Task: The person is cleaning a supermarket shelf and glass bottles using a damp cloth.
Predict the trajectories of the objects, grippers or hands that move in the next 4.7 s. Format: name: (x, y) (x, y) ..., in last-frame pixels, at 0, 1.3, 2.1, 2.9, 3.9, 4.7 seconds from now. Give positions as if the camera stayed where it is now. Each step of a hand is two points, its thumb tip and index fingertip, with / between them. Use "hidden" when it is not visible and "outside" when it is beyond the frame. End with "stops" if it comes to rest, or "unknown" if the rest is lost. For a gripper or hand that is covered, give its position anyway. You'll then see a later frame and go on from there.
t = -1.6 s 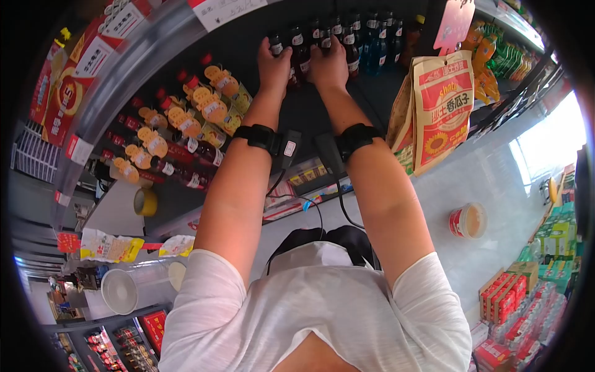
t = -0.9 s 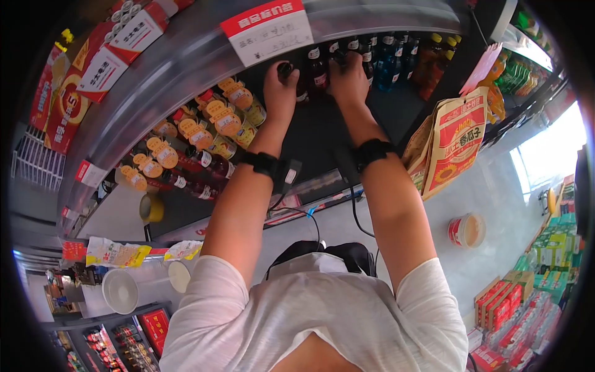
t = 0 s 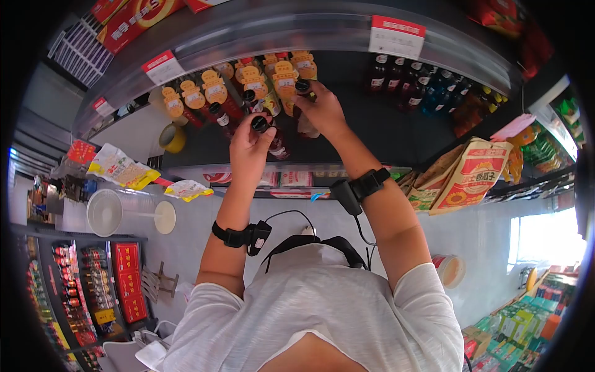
red drink glass bottle with black cap: (304, 100) (290, 98) stops
red drink glass bottle with black cap: (378, 73) (385, 76) (374, 77) (294, 124) (289, 126) (289, 126)
brown-gray cleaning cloth: (307, 126) (372, 85) (362, 93) (297, 145) (383, 90) (372, 92)
right hand: (294, 98)/(302, 90) (381, 58)/(390, 56) (361, 64)/(374, 59) (281, 121)/(291, 107) (391, 67)/(404, 61) (372, 66)/(387, 61)

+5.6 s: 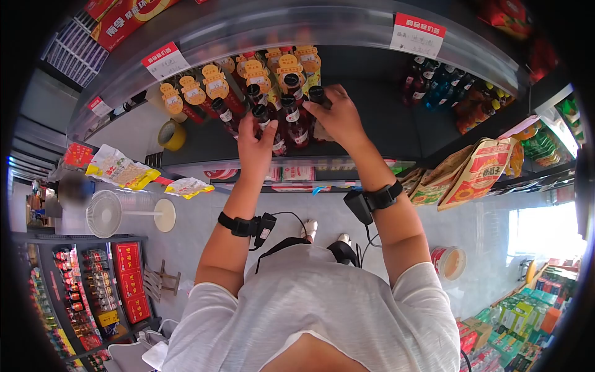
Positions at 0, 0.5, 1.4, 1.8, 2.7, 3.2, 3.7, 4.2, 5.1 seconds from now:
red drink glass bottle with black cap: (422, 84) (422, 84) (425, 79) (418, 89) (342, 91) (327, 87) stops
red drink glass bottle with black cap: (412, 76) (412, 76) (412, 76) (412, 76) (412, 76) (412, 76) (418, 67) (416, 67) (346, 112)
brown-gray cleaning cloth: (323, 131) (360, 128) (407, 94) (401, 102) (346, 118) (340, 118) (400, 81) (401, 78) (353, 142)
left hand: (275, 122)/(261, 108) (270, 125)/(247, 109) (353, 149)/(352, 130) (373, 140)/(370, 121) (353, 163)/(341, 139) (355, 151)/(343, 127) (363, 159)/(355, 134) (355, 157)/(347, 132) (351, 163)/(336, 138)
right hand: (308, 106)/(320, 92) (357, 100)/(366, 85) (417, 71)/(434, 76) (409, 80)/(423, 83) (335, 95)/(343, 85) (327, 100)/(327, 84) (417, 58)/(420, 60) (408, 58)/(418, 61) (340, 116)/(352, 107)

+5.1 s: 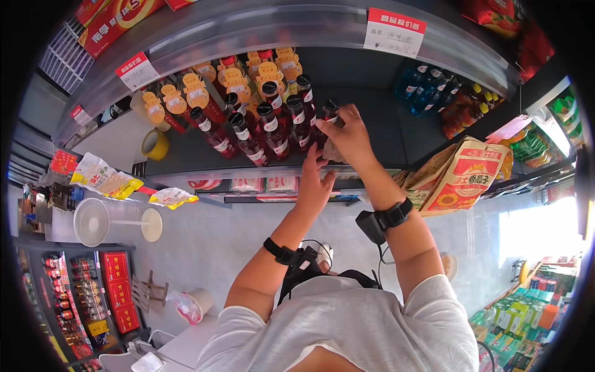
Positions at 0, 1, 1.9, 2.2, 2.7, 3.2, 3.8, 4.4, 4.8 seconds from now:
brown-gray cleaning cloth: (333, 151) (373, 133) (352, 96) (374, 100) (385, 111) (387, 140) (353, 117) (392, 119) (330, 101)
left hand: (333, 172)/(317, 147) (351, 171)/(353, 156) (346, 174)/(347, 164) (346, 175)/(349, 164) (346, 172)/(350, 164) (358, 161)/(361, 149) (344, 164)/(348, 153) (343, 169)/(350, 161) (341, 170)/(348, 161)
right hand: (319, 124)/(332, 114) (359, 134)/(367, 120) (334, 109)/(335, 86) (352, 101)/(363, 86) (365, 109)/(375, 100) (368, 156)/(375, 138) (340, 129)/(335, 117) (372, 119)/(382, 107) (322, 112)/(318, 98)

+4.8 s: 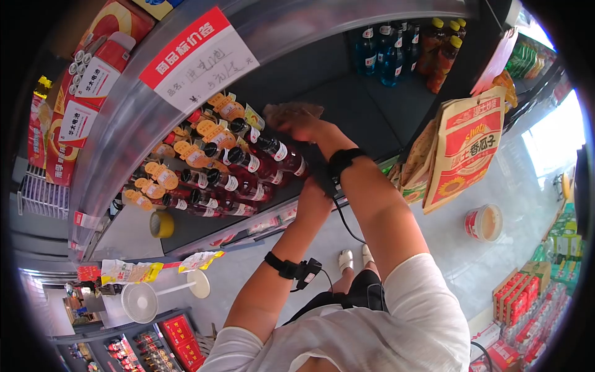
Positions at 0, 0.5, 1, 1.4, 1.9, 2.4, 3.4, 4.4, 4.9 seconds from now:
brown-gray cleaning cloth: (293, 116) (355, 114) (348, 175) (423, 259) (503, 265) (520, 244) (504, 231) (480, 226) (482, 224)
left hand: (327, 188)/(332, 177) (329, 186)/(333, 176) (336, 204)/(339, 201) (418, 262)/(416, 259) (503, 264)/(501, 258) (521, 242)/(522, 241) (502, 224)/(502, 222) (485, 217)/(482, 215) (480, 218)/(479, 220)
right hand: (290, 132)/(281, 119) (334, 135)/(338, 119) (351, 198)/(343, 179) (435, 262)/(431, 248) (508, 275)/(510, 258) (527, 238)/(522, 236) (509, 232)/(506, 233) (478, 226)/(477, 225) (486, 219)/(483, 219)

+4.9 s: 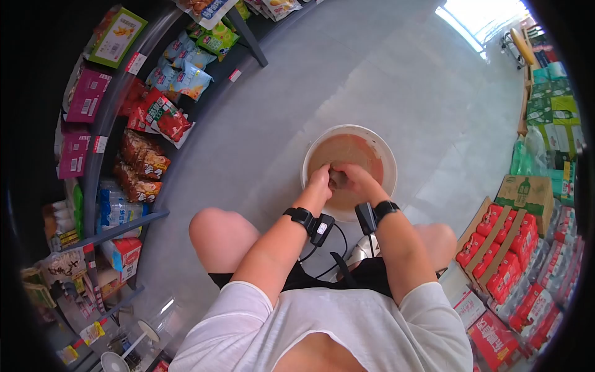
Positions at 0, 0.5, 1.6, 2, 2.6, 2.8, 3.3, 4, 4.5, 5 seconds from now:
brown-gray cleaning cloth: (337, 178) (335, 170) (330, 176) (330, 169) (331, 166) (332, 173) (334, 175) (337, 165) (332, 172) (332, 172)
left hand: (327, 165)/(334, 168) (331, 162)/(336, 161) (328, 162)/(334, 161) (326, 160)/(318, 160) (331, 157)/(338, 157) (327, 162)/(332, 159) (326, 161)/(320, 160) (331, 157)/(333, 153) (329, 163)/(320, 160) (332, 158)/(338, 160)
right hand: (335, 165)/(332, 166) (338, 157)/(344, 164) (330, 159)/(335, 164) (341, 173)/(345, 171) (328, 167)/(333, 170) (335, 156)/(340, 162) (341, 175)/(344, 175) (343, 155)/(344, 161) (336, 176)/(339, 175) (325, 174)/(328, 171)

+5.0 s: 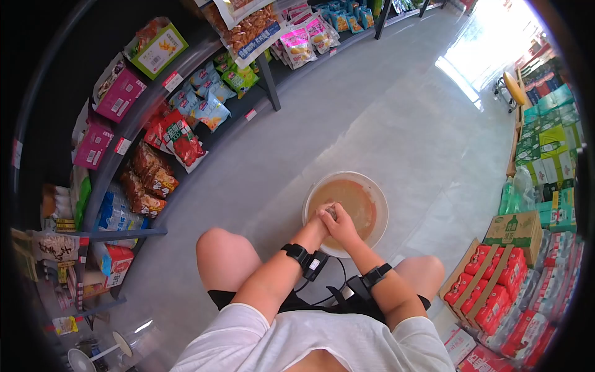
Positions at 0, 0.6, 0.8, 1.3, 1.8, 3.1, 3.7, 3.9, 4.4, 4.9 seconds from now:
left hand: (331, 200)/(336, 202) (330, 200)/(319, 200) (327, 204)/(323, 204) (331, 201)/(335, 205) (327, 203)/(318, 201) (327, 200)/(321, 199) (324, 202)/(330, 204) (330, 203)/(334, 202) (325, 203)/(319, 197) (324, 202)/(326, 201)
right hand: (325, 212)/(328, 210) (330, 217)/(331, 215) (334, 214)/(336, 213) (325, 209)/(329, 207) (329, 217)/(334, 214) (336, 208)/(340, 207) (336, 205)/(332, 204) (323, 212)/(328, 213) (342, 209)/(348, 207) (334, 208)/(331, 206)

